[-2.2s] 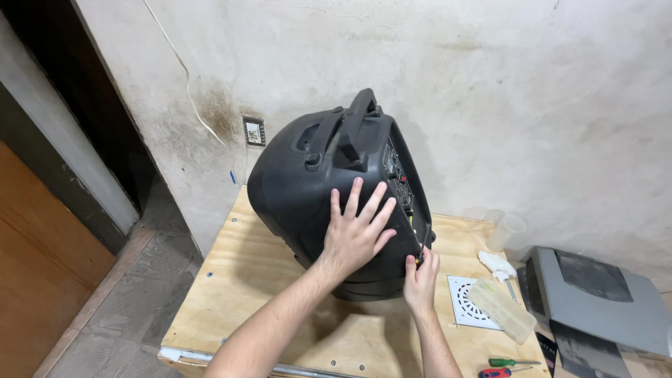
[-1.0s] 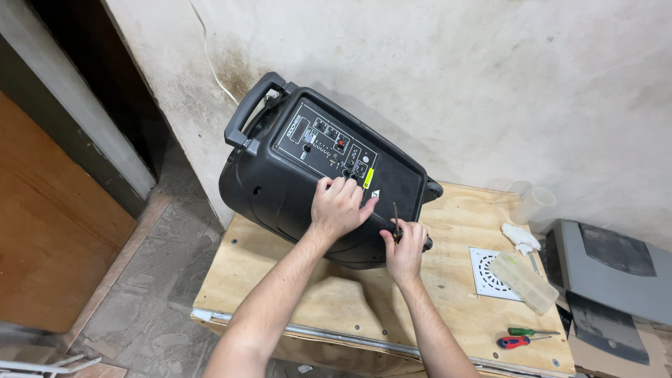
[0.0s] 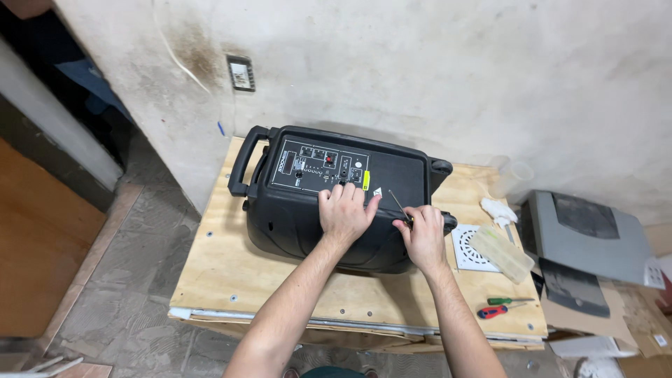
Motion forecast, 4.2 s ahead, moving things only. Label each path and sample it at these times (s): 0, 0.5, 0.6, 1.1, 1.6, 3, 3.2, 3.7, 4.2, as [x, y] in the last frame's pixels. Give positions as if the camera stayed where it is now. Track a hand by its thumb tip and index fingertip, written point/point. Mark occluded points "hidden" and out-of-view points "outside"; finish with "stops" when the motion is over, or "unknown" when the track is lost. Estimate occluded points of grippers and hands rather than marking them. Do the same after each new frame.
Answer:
black portable trolley speaker: [338, 200] [371, 205] [373, 206] [385, 210] stops
black and yellow screwdriver: [407, 217] [443, 223] [449, 221] [456, 227] [455, 215] [429, 178] stops
left hand: [381, 198]/[359, 201] [424, 207]/[396, 207] [424, 206]/[395, 207] [431, 211]/[402, 214] [386, 203]/[378, 198] [416, 197]/[420, 193] [415, 198]/[419, 195] [415, 200]/[418, 197] [413, 204]/[417, 201]
right hand: [394, 221]/[406, 211] [430, 224]/[439, 212] [432, 223]/[441, 212] [444, 225]/[452, 219] [446, 215]/[454, 213] [437, 145]/[423, 149] [436, 147]/[423, 150] [433, 147]/[420, 153] [436, 152]/[431, 172]

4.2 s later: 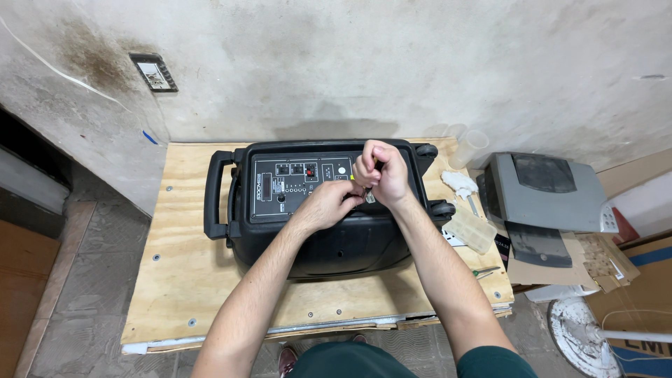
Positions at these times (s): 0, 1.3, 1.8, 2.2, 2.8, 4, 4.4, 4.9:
right hand: [374, 146]/[372, 167] [360, 151]/[360, 172] [363, 154]/[363, 169] [368, 147]/[361, 159] [359, 163]/[360, 158] [369, 162]/[361, 148] [369, 158]/[369, 144] [365, 160]/[368, 147]

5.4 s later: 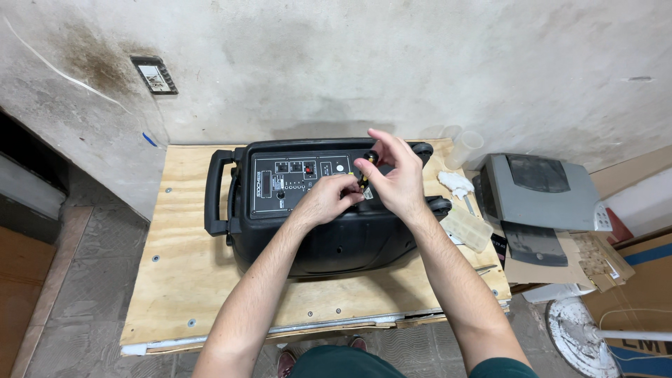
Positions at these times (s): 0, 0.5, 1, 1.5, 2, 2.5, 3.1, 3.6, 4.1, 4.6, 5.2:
black and yellow screwdriver: [366, 172] [367, 169] [366, 169] [366, 168] [364, 167] [364, 167] [368, 167] [364, 166] [361, 165] [362, 163] [339, 148]
left hand: [362, 198]/[360, 193] [362, 195]/[364, 192] [362, 198]/[359, 192] [362, 194]/[361, 191] [363, 196]/[360, 190] [362, 194]/[359, 189] [360, 194]/[365, 192] [361, 194]/[362, 192] [360, 194]/[362, 193] [361, 193]/[362, 190] [349, 178]/[346, 179]
right hand: [358, 158]/[368, 135] [359, 156]/[362, 143] [360, 156]/[366, 142] [362, 154]/[364, 139] [366, 152]/[364, 134] [366, 156]/[367, 133] [370, 156]/[363, 139] [370, 156]/[365, 131] [371, 158]/[369, 131] [364, 161]/[365, 130] [354, 203]/[354, 199]

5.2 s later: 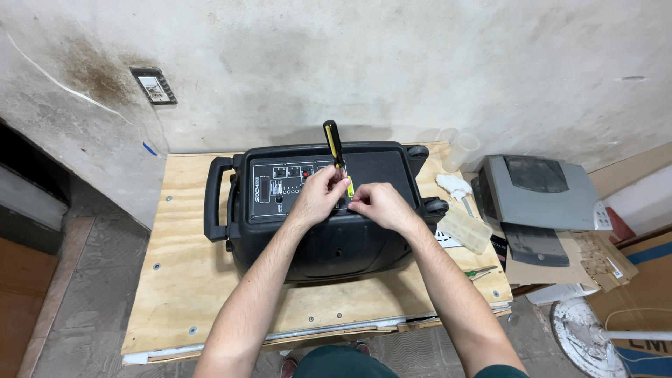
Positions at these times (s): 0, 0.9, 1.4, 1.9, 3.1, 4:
black and yellow screwdriver: [336, 152] [348, 123] [357, 106] [350, 118] [352, 129] [348, 124]
left hand: [347, 181]/[343, 183] [350, 150]/[345, 151] [351, 135]/[349, 136] [346, 147]/[347, 147] [357, 156]/[350, 152] [353, 153]/[352, 149]
right hand: [352, 206]/[352, 202] [348, 133]/[352, 113] [347, 93]/[343, 95] [340, 110]/[340, 114] [355, 100]/[350, 122] [349, 99]/[342, 107]

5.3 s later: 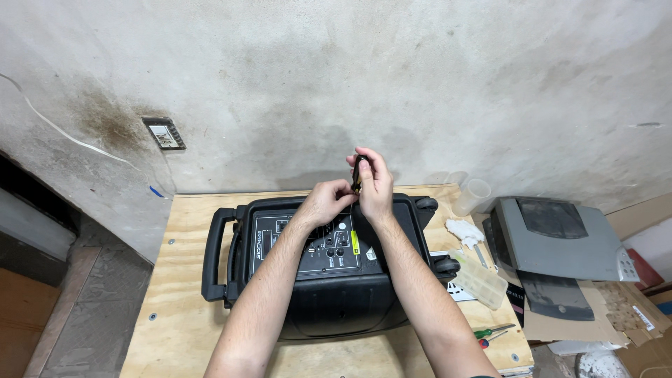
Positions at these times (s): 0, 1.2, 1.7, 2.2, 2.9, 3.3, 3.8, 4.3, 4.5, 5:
right hand: [366, 159]/[357, 148] [352, 164]/[357, 151] [346, 167]/[358, 151] [348, 167]/[359, 151] [352, 165]/[360, 147] [349, 166]/[360, 150] [350, 167]/[360, 148] [355, 164]/[360, 146] [349, 167]/[359, 148] [347, 168]/[359, 150]

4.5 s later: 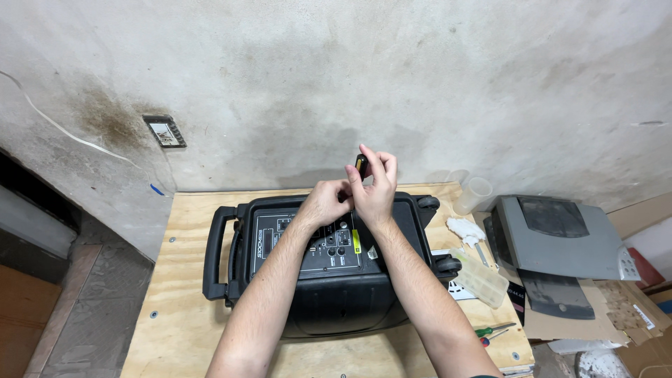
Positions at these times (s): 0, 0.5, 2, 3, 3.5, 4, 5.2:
black and yellow screwdriver: [358, 176] [359, 176] [359, 175] [357, 174] [355, 173] [353, 176] [370, 169]
left hand: [357, 202]/[356, 198] [358, 203]/[355, 199] [358, 203]/[354, 199] [360, 202]/[357, 198] [356, 199]/[355, 197] [355, 200]/[349, 197] [350, 215]/[352, 210]

